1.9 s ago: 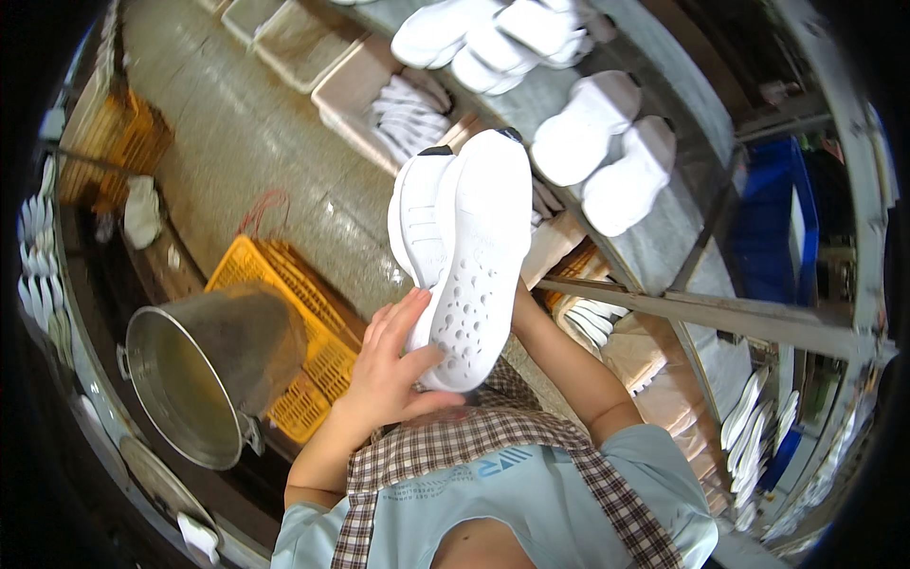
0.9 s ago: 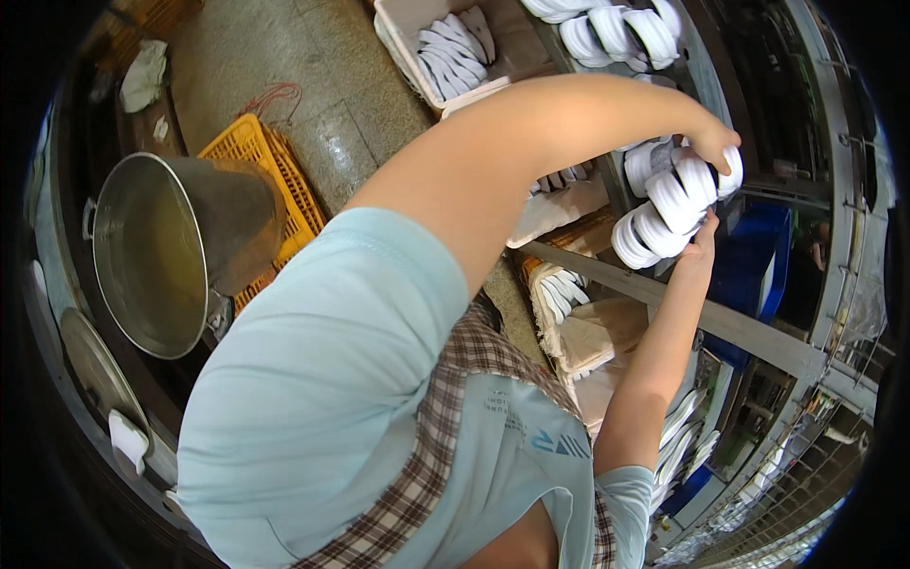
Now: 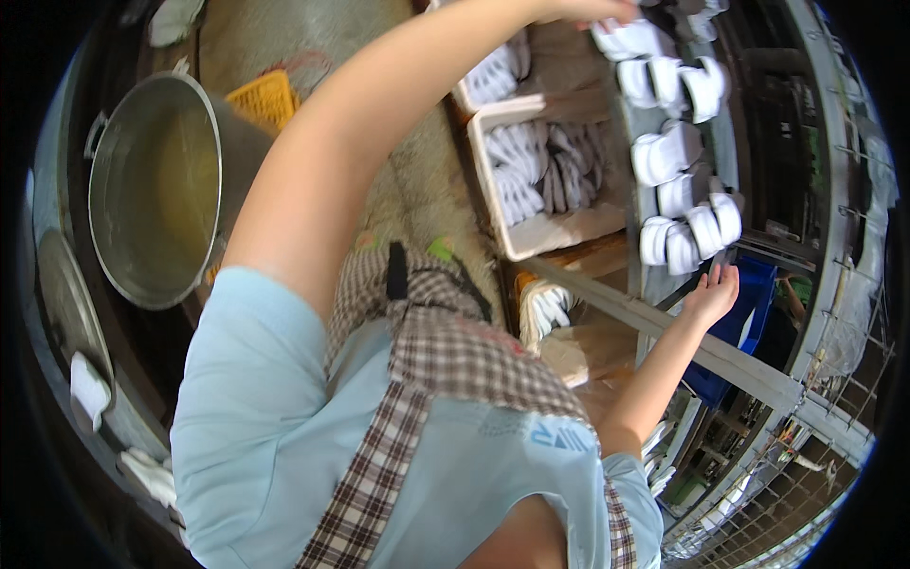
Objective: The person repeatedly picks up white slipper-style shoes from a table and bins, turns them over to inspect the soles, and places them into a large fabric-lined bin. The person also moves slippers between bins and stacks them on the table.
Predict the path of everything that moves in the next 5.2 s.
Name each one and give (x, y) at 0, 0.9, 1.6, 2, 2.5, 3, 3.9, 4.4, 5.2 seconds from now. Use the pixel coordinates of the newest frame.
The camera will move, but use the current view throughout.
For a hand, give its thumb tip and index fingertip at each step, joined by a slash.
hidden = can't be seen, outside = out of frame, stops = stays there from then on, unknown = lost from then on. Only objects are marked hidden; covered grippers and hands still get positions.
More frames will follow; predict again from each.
bunch of white soles with black trim: (665, 74) (643, 74) (635, 76) (572, 90) (470, 125) (446, 120) (456, 98) (549, 164) (503, 159)
left hand: (623, 23)/(622, 25) (619, 28)/(606, 18) (602, 33)/(629, 14) (575, 13)/(587, 44) (551, 51)/(542, 84) (463, 96)/(476, 116) (477, 89)/(492, 99) (575, 162)/(597, 183) (491, 151)/(523, 163)
right hand: (731, 270)/(729, 266) (703, 100)/(680, 91) (663, 106)/(664, 116) (533, 150)/(553, 129) (427, 173)/(471, 171) (454, 121)/(456, 124) (447, 100)/(448, 125) (527, 162)/(530, 182) (455, 87)/(461, 87)

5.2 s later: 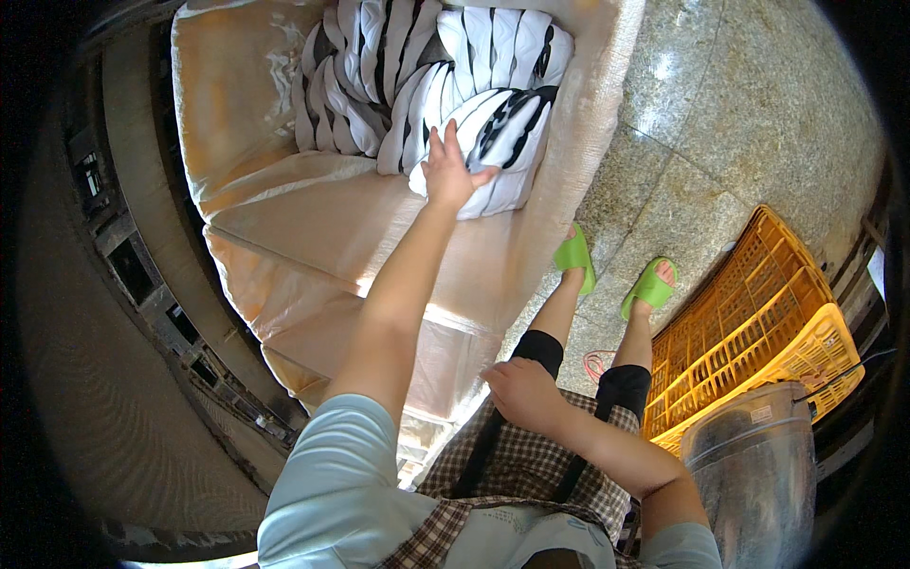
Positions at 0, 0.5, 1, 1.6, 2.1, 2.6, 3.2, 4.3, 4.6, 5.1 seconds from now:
bunch of white soles with black trim: (481, 145) (479, 137) (488, 143) (484, 164) stops
left hand: (494, 174)/(447, 122) (517, 165)/(472, 125) (493, 158)/(444, 107) unknown
right hand: (497, 389)/(488, 377) (514, 370)/(508, 359) (545, 376)/(543, 363) unknown

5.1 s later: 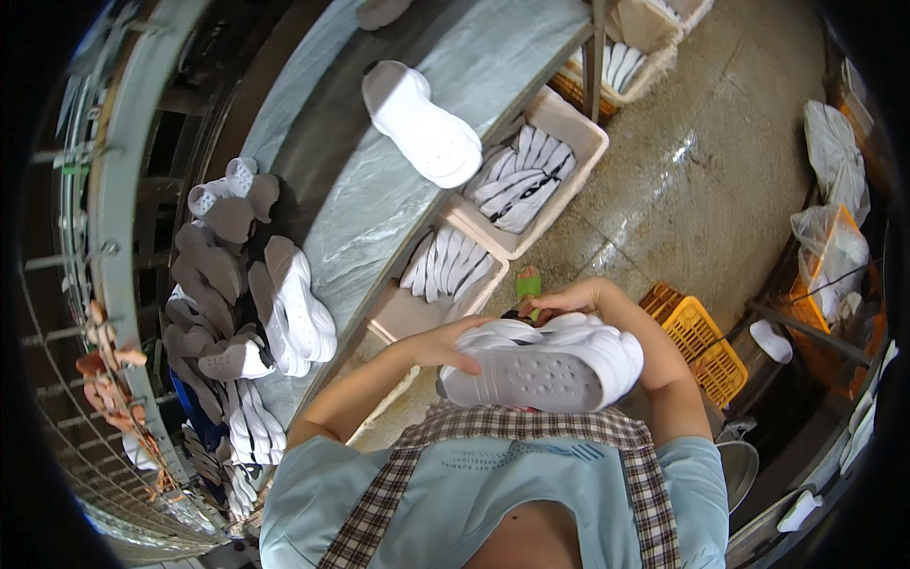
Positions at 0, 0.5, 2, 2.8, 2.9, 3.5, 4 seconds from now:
stack of white shoe soles: (540, 364) (495, 184) (529, 119) hidden hidden hidden hidden
small stack of white perforated soles: (422, 124) (422, 124) (422, 124) (388, 114) (399, 119) (388, 122) (388, 122)
single white shoe sole: (384, 10) (384, 10) (384, 10) (510, 57) (506, 58) (443, 59) (443, 59)
left hand: (474, 373)/(493, 320) (476, 216)/(454, 199) (449, 46)/(431, 5) (503, 141)/(478, 101) (498, 157)/(476, 115) (435, 287)/(405, 256) (258, 365)/(276, 351)
right hand: (529, 304)/(522, 323) (589, 291)/(586, 292) (607, 255)/(606, 253) (542, 78)/(542, 68) (541, 73)/(539, 64) (418, 105)/(409, 97) (393, 347)/(387, 343)

